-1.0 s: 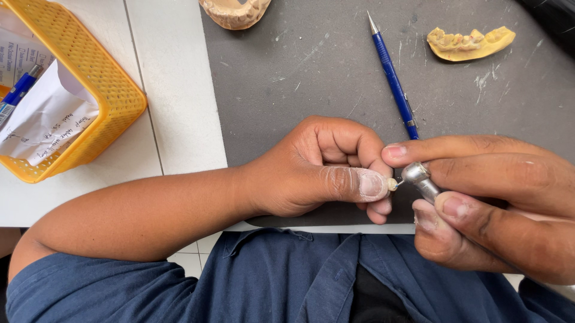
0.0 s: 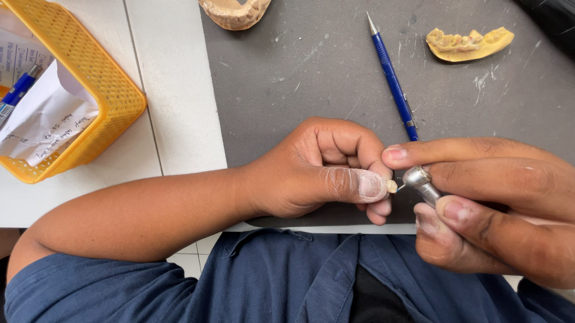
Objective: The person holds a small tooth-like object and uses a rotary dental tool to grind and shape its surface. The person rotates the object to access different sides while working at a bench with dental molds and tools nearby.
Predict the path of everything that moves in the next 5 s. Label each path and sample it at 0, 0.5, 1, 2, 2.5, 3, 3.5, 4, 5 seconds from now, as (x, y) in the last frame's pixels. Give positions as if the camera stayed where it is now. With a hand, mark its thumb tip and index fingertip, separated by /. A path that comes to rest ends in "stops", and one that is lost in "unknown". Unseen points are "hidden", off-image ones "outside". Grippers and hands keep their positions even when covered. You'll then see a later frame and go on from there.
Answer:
small cream artificial tooth: (392, 187) (394, 187) (388, 171) (388, 162) (388, 164) (387, 163) (390, 172) (397, 167) (389, 183)
silver rotary dental handpiece: (432, 196) (432, 194) (469, 213) (464, 220) (469, 225) (465, 222) (469, 220) (472, 193) (467, 218)
left hand: (374, 181)/(370, 194) (377, 181)/(372, 194) (370, 179)/(368, 176) (372, 179)/(371, 173) (371, 181)/(369, 173) (370, 179)/(367, 175) (377, 190)/(376, 176) (382, 185)/(386, 171) (380, 195)/(381, 177)
right hand: (419, 226)/(436, 204) (418, 222)/(438, 201) (451, 196)/(420, 191) (427, 205)/(446, 188) (408, 209)/(446, 193) (407, 207)/(436, 190) (431, 195)/(429, 194) (403, 178)/(405, 179) (398, 204)/(422, 209)

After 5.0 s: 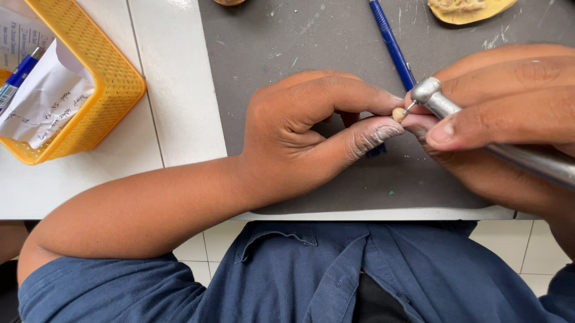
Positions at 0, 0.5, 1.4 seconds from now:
silver rotary dental handpiece: (490, 142) (486, 151) (489, 157)
left hand: (389, 131)/(390, 108) (391, 132)/(387, 98) (387, 141)/(380, 118)
right hand: (411, 146)/(437, 134) (412, 146)/(437, 133) (440, 146)/(448, 107)

